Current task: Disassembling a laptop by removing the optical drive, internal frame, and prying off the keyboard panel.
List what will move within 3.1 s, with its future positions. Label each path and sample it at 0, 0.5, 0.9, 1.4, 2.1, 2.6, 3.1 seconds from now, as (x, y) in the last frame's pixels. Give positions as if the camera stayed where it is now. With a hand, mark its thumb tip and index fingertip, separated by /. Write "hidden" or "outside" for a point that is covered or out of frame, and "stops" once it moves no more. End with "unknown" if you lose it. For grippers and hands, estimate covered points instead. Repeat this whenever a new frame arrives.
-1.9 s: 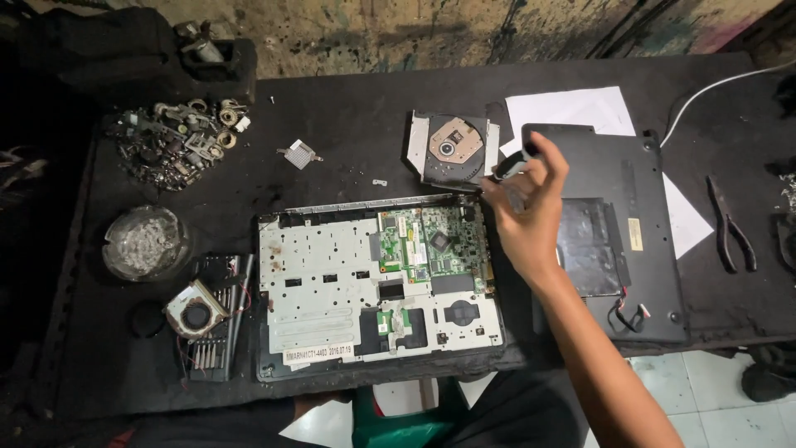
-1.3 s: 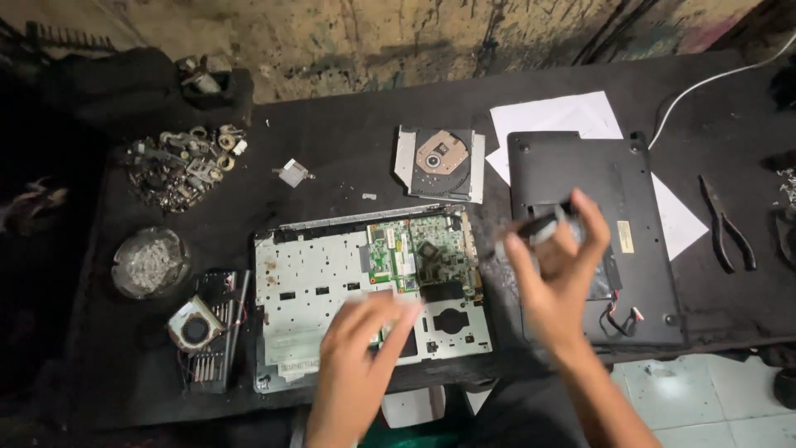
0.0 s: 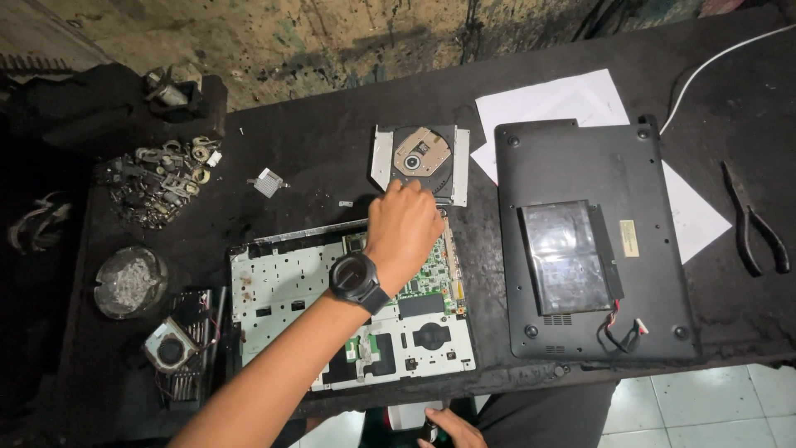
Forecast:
left hand: (438, 218)/(423, 224) (432, 206)/(420, 216) (399, 215)/(431, 219) (402, 219)/(428, 212) (424, 217)/(447, 205) (430, 214)/(446, 206) (427, 205)/(434, 212)

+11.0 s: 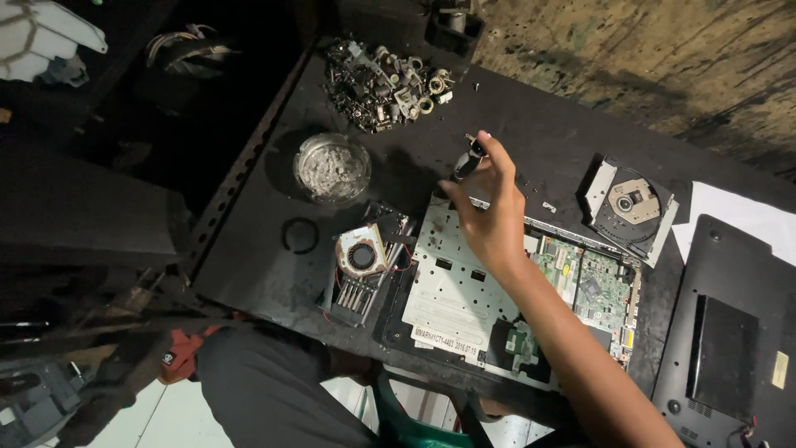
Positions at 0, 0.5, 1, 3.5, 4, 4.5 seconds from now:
silver and black screwdriver: (466, 163) (525, 162) (664, 219) hidden outside outside
right hand: (443, 187)/(484, 135) (494, 178)/(575, 129) (612, 232)/(736, 182) unknown

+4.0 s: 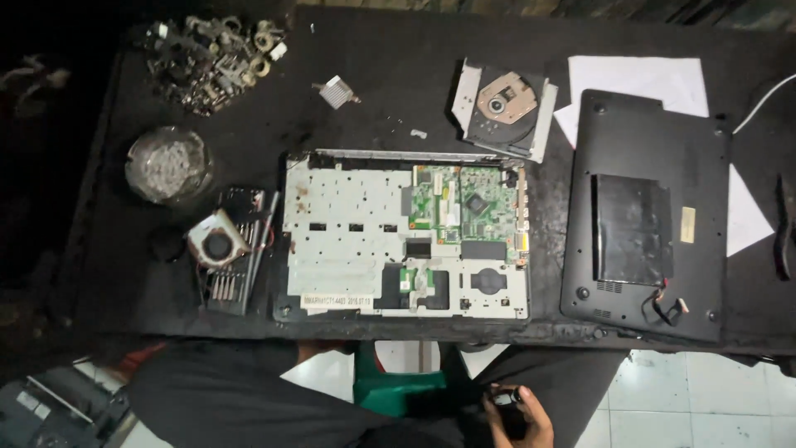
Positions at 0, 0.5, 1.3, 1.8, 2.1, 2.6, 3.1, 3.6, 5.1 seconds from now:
silver and black screwdriver: (504, 398) (511, 406) (565, 279) (560, 240) (562, 240) (560, 240) (559, 246) (559, 255) (572, 258)
green motherboard with black backing: (468, 204) (468, 204) (468, 204) (468, 204) (468, 204) (468, 204) (468, 204) (468, 204) (466, 223)
right hand: (483, 403)/(523, 391) (506, 411)/(529, 395) (508, 330)/(532, 273) (507, 282)/(537, 240) (509, 272)/(539, 249) (503, 276)/(536, 240) (497, 282)/(534, 244) (505, 293)/(539, 255) (538, 283)/(542, 259)

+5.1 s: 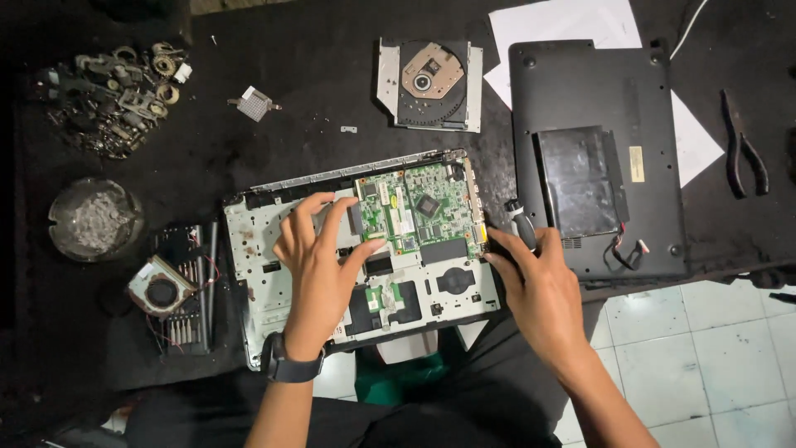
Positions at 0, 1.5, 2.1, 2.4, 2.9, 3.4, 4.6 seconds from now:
silver and black screwdriver: (522, 224) (550, 119) hidden hidden hidden (589, 138) (578, 137)
green motherboard with black backing: (418, 207) (449, 108) (504, 85) (507, 94) (508, 97) (506, 99) (506, 119)
left hand: (382, 241)/(353, 203) (336, 229)/(343, 199) (338, 227)/(350, 208) stops
right hand: (494, 255)/(494, 230) (509, 144)/(502, 163) (534, 138)/(526, 157) (533, 139)/(526, 162) (529, 151)/(543, 135) (556, 131)/(557, 126) (538, 150)/(550, 160)

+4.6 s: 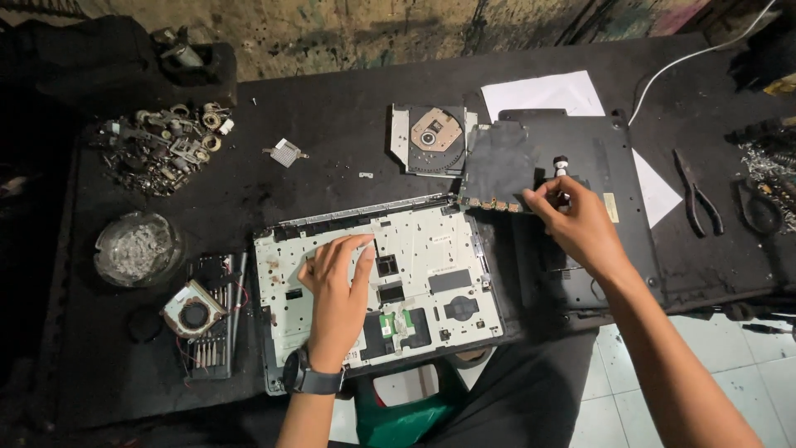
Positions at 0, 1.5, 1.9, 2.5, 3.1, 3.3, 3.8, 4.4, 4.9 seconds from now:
silver and black screwdriver: (561, 182) (241, 191) (451, 252) (527, 273) (531, 301) (529, 299) (533, 301) (551, 318) (450, 371)
laptop keyboard panel with perforated metal frame: (379, 290) (379, 290) (379, 290) (379, 290) (377, 289) (378, 290) (379, 299) (383, 320) (384, 319)
right hand: (529, 192)/(539, 200) (244, 205)/(247, 154) (452, 267)/(475, 207) (483, 310)/(492, 295) (487, 322)/(509, 337) (488, 323)/(508, 336) (494, 329)/(510, 334) (500, 362)/(508, 340) (430, 403)/(426, 377)

